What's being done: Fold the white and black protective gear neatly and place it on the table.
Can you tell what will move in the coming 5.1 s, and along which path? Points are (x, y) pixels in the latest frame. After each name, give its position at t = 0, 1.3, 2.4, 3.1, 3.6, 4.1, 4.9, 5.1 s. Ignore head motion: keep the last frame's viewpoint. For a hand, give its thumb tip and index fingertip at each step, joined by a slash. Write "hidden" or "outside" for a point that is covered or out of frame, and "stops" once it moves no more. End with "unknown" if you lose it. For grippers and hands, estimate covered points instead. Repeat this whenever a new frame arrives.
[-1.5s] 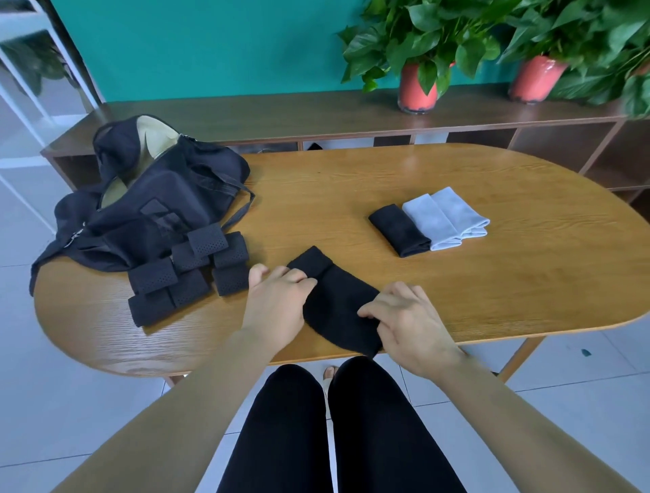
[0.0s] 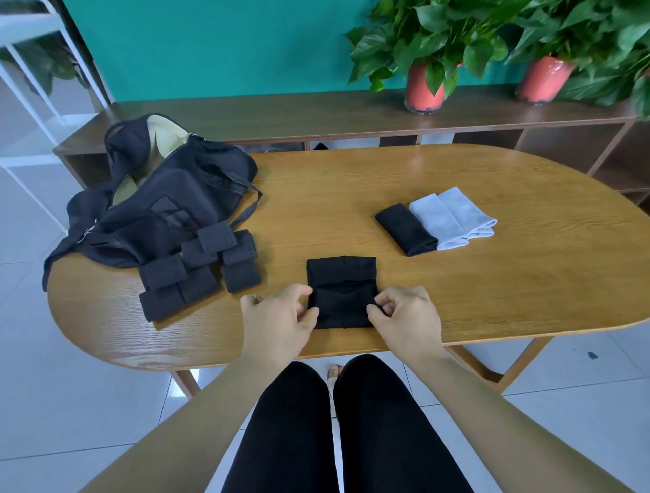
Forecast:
black protective sleeve with grey patch: (342, 294) (342, 311) (344, 294) (346, 291) (359, 294) (373, 290) (405, 220) (407, 223)
left hand: (315, 299)/(311, 283) (335, 344)/(346, 320) (323, 262)/(309, 281) (342, 305)/(333, 270) (350, 295)/(350, 271) (362, 270)/(348, 245) (366, 203)/(348, 196) (384, 220)/(380, 205)
right hand: (372, 302)/(374, 305) (379, 346)/(358, 326) (376, 271)/(383, 262) (352, 301)/(357, 276) (371, 295)/(370, 286) (390, 283)/(397, 263) (427, 214)/(431, 215) (433, 214)/(434, 215)

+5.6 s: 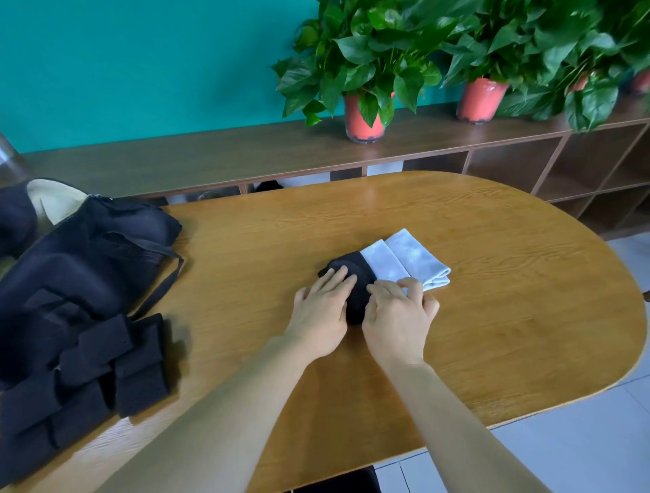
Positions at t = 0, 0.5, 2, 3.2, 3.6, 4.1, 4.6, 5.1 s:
black protective sleeve with grey patch: (354, 282) (352, 273) (357, 278) (357, 278) (357, 278) (359, 255) stops
folded black protective sleeve: (340, 295) (340, 295) (340, 295) (340, 295) (340, 295) (337, 257) (340, 265) (340, 265)
pile of folded black straps: (84, 391) (84, 391) (238, 393) (400, 376) (407, 379) (407, 379) (402, 364) (417, 338)
left hand: (339, 296)/(353, 268) (269, 322)/(287, 285) (248, 449)/(220, 357) (381, 323)/(366, 309) (361, 296)/(366, 300) (363, 268)/(368, 273) (425, 401)/(402, 330) (432, 352)/(415, 300)
right hand: (382, 305)/(371, 301) (346, 308)/(334, 293) (227, 392)/(239, 342) (410, 350)/(423, 317) (402, 318)/(399, 309) (389, 278)/(405, 307) (410, 383)/(415, 333) (429, 332)/(436, 305)

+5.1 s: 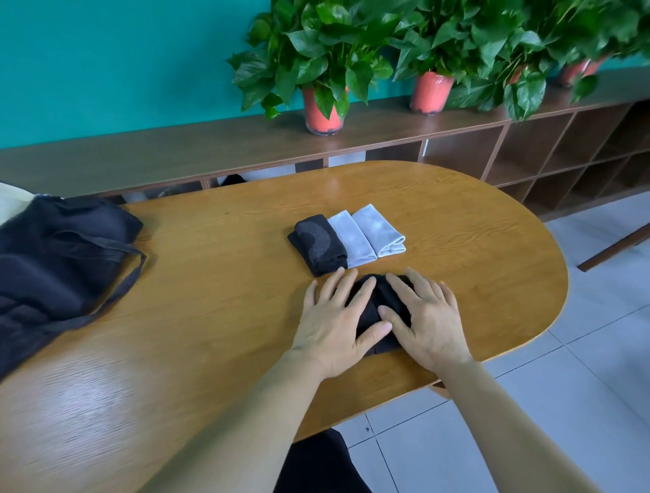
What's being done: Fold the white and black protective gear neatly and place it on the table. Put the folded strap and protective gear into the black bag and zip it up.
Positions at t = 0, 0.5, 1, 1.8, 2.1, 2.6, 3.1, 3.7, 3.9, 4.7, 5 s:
pile of folded black straps: (379, 313) (394, 310) stops
black bag with beige lining: (49, 270) (49, 270) (49, 270) (107, 298) (170, 319) (205, 340) (213, 344) (225, 336) (222, 340) (212, 346) (203, 341)
left hand: (386, 319)/(371, 275) (158, 321)/(153, 273) outside (73, 338)/(107, 321) (178, 346)/(204, 329) (122, 285)/(144, 275) (137, 283)/(111, 242) (87, 257)/(88, 243) (109, 260)/(85, 226) (127, 330)/(101, 267) (129, 369)/(88, 285)
right hand: (383, 303)/(391, 279) (243, 317)/(263, 290) (35, 335)/(70, 292) (160, 294)/(166, 307) (238, 291)/(244, 307) (247, 266)/(240, 253) (208, 270)/(220, 253) (194, 248)/(220, 227) (183, 303)/(174, 232) (170, 333)/(194, 258) (167, 383)/(205, 296)

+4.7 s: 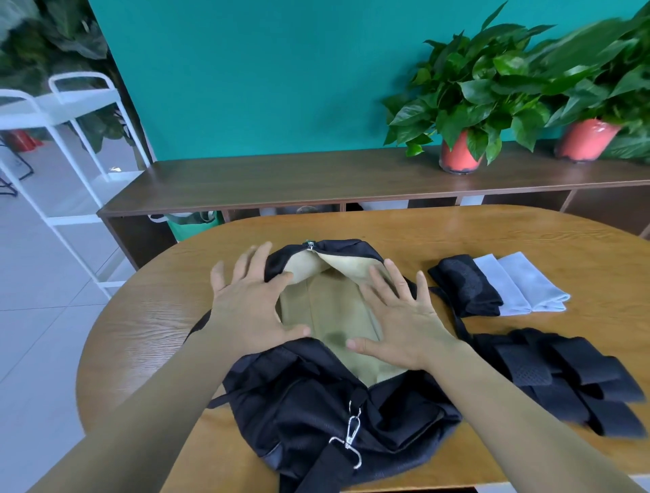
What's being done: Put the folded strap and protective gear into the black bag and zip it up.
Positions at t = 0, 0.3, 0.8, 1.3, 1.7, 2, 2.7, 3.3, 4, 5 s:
folded black strap: (523, 364) (523, 364) (523, 364) (525, 367) (527, 369) (535, 364) (315, 291) (305, 285) stops
folded black strap: hidden hidden hidden hidden hidden hidden (512, 395) (512, 395) (512, 395) (488, 393)
left hand: (312, 331)/(292, 271) (310, 365)/(284, 284) (357, 364)/(344, 293) (370, 363)/(357, 303) (324, 317)/(312, 271) (300, 306)/(282, 256) (266, 273)/(258, 272) (269, 272)/(255, 282) (273, 274)/(260, 245) (280, 295)/(273, 263)
right hand: (345, 342)/(362, 277) (345, 388)/(367, 314) (410, 367)/(411, 323) (518, 389)/(511, 342) (536, 406)/(520, 384) (544, 386)/(527, 355) (332, 310)/(322, 293) (310, 299)/(301, 281) (349, 311)/(334, 280) (507, 425)/(490, 423)

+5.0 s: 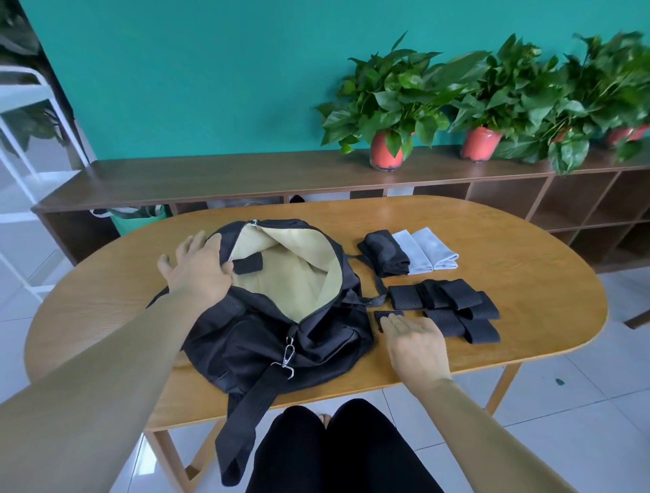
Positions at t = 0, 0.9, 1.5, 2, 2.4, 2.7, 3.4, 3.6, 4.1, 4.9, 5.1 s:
folded black strap: (392, 321) (269, 252) (274, 255) stops
folded black strap: (405, 297) (405, 297) (405, 297) (405, 297) (402, 299) (399, 301) (334, 268) (312, 256) (251, 284) (251, 283) (246, 283)
left hand: (225, 259)/(218, 235) (229, 245)/(230, 205) (227, 246)/(232, 208) (225, 252)/(231, 211) (240, 278)/(250, 243) (234, 278)/(244, 240) (220, 265)/(226, 224) (207, 261)/(222, 242) (227, 288)/(228, 252) (229, 297)/(226, 252) (228, 289)/(225, 250)
right hand: (407, 343)/(393, 342) (281, 259)/(274, 267) (277, 268)/(272, 252) (309, 283)/(296, 262) (399, 311)/(401, 280) (406, 315)/(398, 306) (412, 303)/(394, 295) (341, 275)/(324, 273) (275, 306)/(262, 298) (257, 289)/(250, 284) (267, 286)/(256, 276)

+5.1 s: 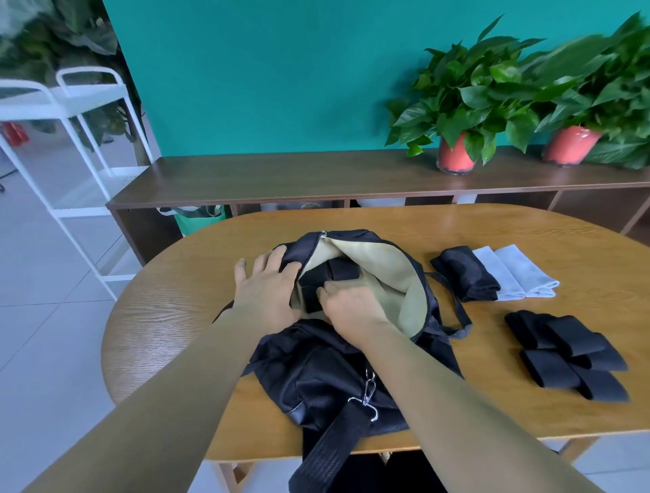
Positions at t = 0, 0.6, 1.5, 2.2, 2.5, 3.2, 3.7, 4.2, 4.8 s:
folded black strap: (536, 330) (533, 310) (527, 274) (351, 290) (350, 287) (353, 292) stops
folded black strap: hidden hidden hidden (544, 331) (544, 331) (544, 331) (547, 332) (548, 323) (362, 271)
left hand: (302, 308)/(298, 264) (365, 307)/(370, 262) (338, 293)/(344, 251) (314, 310)/(310, 261) (313, 314)/(310, 262) (332, 305)/(340, 255) (354, 316)/(368, 264) (329, 310)/(333, 261) (296, 292)/(302, 271)
right hand: (339, 306)/(327, 292) (531, 361)/(529, 322) (562, 324)/(545, 307) (369, 349)/(358, 325) (367, 352)/(355, 327) (436, 319)/(416, 301) (546, 352)/(538, 343) (560, 382)/(554, 358) (377, 294)/(364, 289)

